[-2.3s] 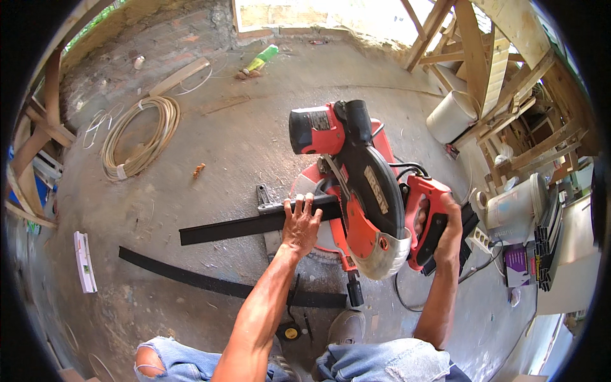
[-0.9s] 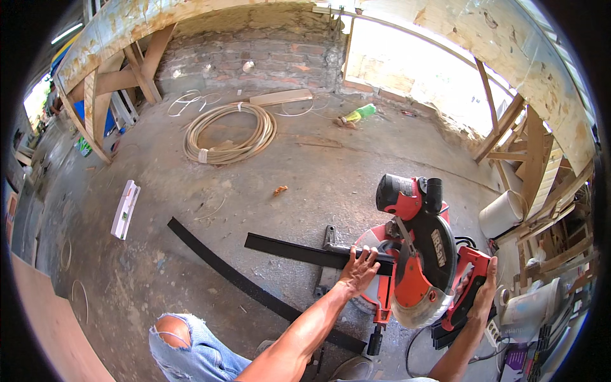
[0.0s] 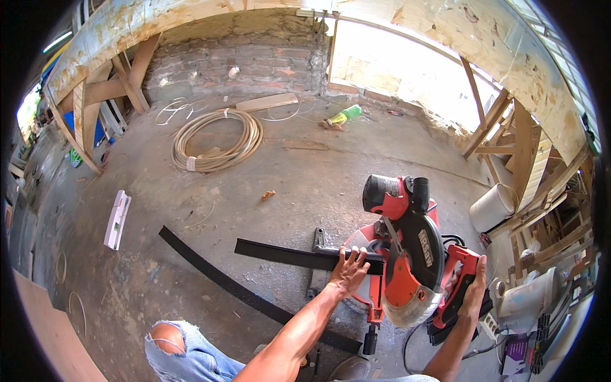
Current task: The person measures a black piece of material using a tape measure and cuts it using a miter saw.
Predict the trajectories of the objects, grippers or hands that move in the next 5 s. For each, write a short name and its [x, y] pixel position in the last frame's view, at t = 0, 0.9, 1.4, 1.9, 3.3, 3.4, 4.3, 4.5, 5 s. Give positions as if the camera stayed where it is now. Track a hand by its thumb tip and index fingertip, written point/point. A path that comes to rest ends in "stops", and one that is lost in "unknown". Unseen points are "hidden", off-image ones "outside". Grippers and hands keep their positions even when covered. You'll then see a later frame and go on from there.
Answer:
red and black miter saw: [413, 254] [414, 256] [413, 256] [412, 257] [406, 264] [406, 265] [415, 251] stops
right hand: [488, 256]/[462, 267] [488, 259]/[460, 270] [485, 260]/[459, 270] [484, 264]/[457, 275] [475, 285]/[448, 289] [472, 289]/[446, 293] [489, 253]/[460, 264] stops

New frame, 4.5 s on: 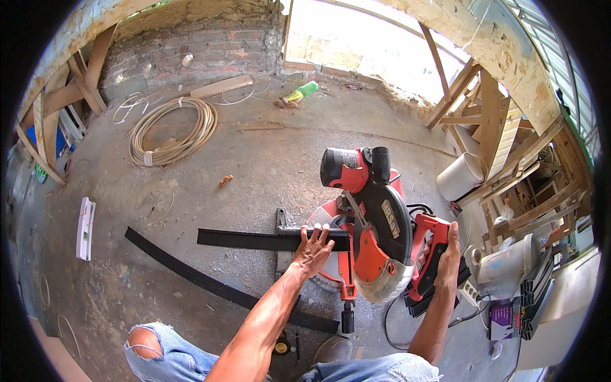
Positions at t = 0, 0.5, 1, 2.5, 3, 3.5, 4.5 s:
right hand: [460, 223]/[430, 233] [459, 224]/[429, 231] [458, 225]/[431, 236] [459, 228]/[428, 240] [456, 234]/[428, 247] [456, 238]/[425, 250] [451, 244]/[424, 255]

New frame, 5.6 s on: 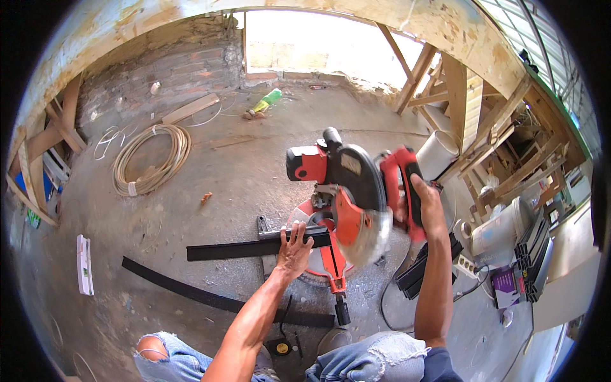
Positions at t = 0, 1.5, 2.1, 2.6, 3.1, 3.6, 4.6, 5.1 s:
short black aluminum profile: [260, 248] [207, 224] [99, 242] [93, 228] [179, 218] [155, 215] [146, 231] [155, 243]
red and black miter saw: [355, 191] [352, 173] stops
black and yellow tape measure: [281, 348] [281, 348] [281, 349] [274, 341] [189, 224] [279, 251] [307, 278] [327, 267]
left hand: [310, 252]/[309, 240] [176, 201]/[176, 206] [88, 224]/[83, 214] [98, 218]/[103, 197] [194, 212]/[203, 212] [171, 201]/[174, 202] [100, 217]/[142, 195] [64, 226]/[79, 212]
right hand: [416, 173]/[402, 194] [264, 329]/[254, 314] [286, 349]/[278, 335] [286, 351]/[270, 330] [209, 246]/[208, 187] [290, 263]/[286, 234] [313, 284]/[301, 265] [326, 273]/[314, 241]

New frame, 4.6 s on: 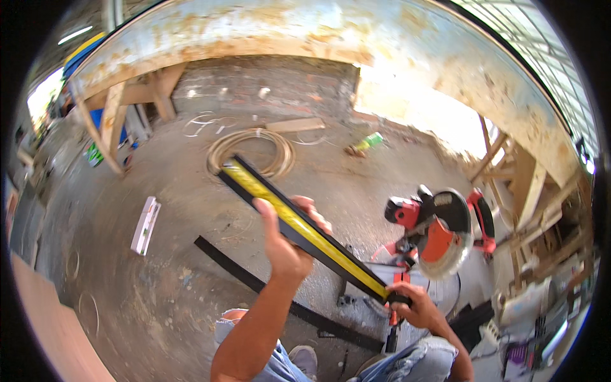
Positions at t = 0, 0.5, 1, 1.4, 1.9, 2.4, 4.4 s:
short black aluminum profile: [298, 232] [268, 242] [261, 239] [260, 238] [260, 238] [261, 238] [461, 338]
black and yellow tape measure: [398, 299] [425, 289] [419, 291] [419, 291] [419, 291] [414, 290] [335, 363]
left hand: [246, 204]/[302, 201] [171, 191]/[198, 186] [167, 190]/[193, 187] [168, 190]/[191, 188] [168, 190]/[191, 188] [166, 186]/[192, 186] [376, 323]/[369, 324]
right hand: [394, 306]/[390, 290] [421, 295]/[423, 270] [415, 296]/[419, 274] [416, 296]/[419, 274] [417, 297]/[419, 273] [413, 298]/[414, 274] [449, 356]/[463, 350]

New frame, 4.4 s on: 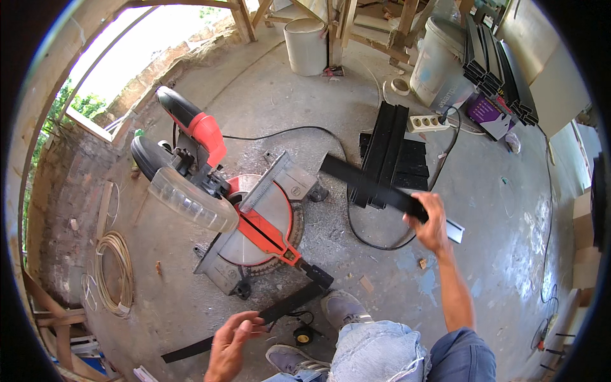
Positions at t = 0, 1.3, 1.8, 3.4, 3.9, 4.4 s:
short black aluminum profile: [390, 196] [394, 122] stops
long black aluminum profile: [260, 319] [260, 319] [241, 329] [163, 364] [172, 335] [246, 243]
left hand: [245, 323]/[255, 316] [183, 325]/[181, 322] [216, 354]/[203, 336] unknown
right hand: [403, 217]/[412, 196] [401, 138]/[406, 121] [298, 313]/[284, 303] [241, 332]/[220, 302] [260, 298]/[247, 280] [300, 184]/[310, 166]

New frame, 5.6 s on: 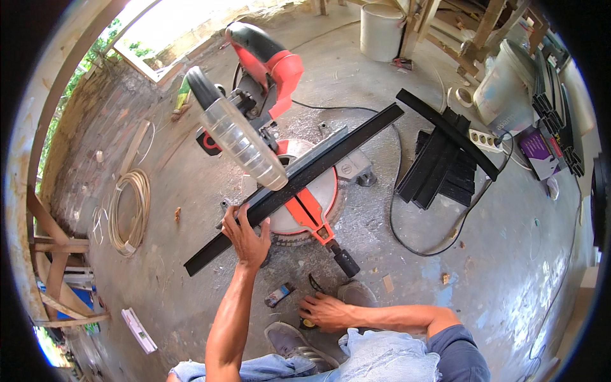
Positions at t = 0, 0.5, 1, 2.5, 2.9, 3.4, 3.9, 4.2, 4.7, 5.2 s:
black and yellow tape measure: [310, 320] [301, 293] [286, 282] [228, 242] [231, 243] stops
black marker pen: [323, 317] [323, 317] [323, 317] [323, 317] [323, 317] [323, 317] [322, 313] [321, 311] [328, 202] [293, 188]
left hand: [266, 221]/[247, 205] [280, 289]/[281, 277] [298, 286]/[294, 282] [239, 243]/[236, 244] [242, 240]/[238, 239] stops
right hand: [317, 322]/[301, 310] [300, 311]/[296, 288] [288, 306]/[295, 286] [383, 131]/[381, 137] [385, 127]/[383, 134] [391, 128]/[390, 134] [321, 304]/[326, 297] [333, 320]/[333, 315] [315, 214]/[316, 213] [285, 193]/[285, 192]

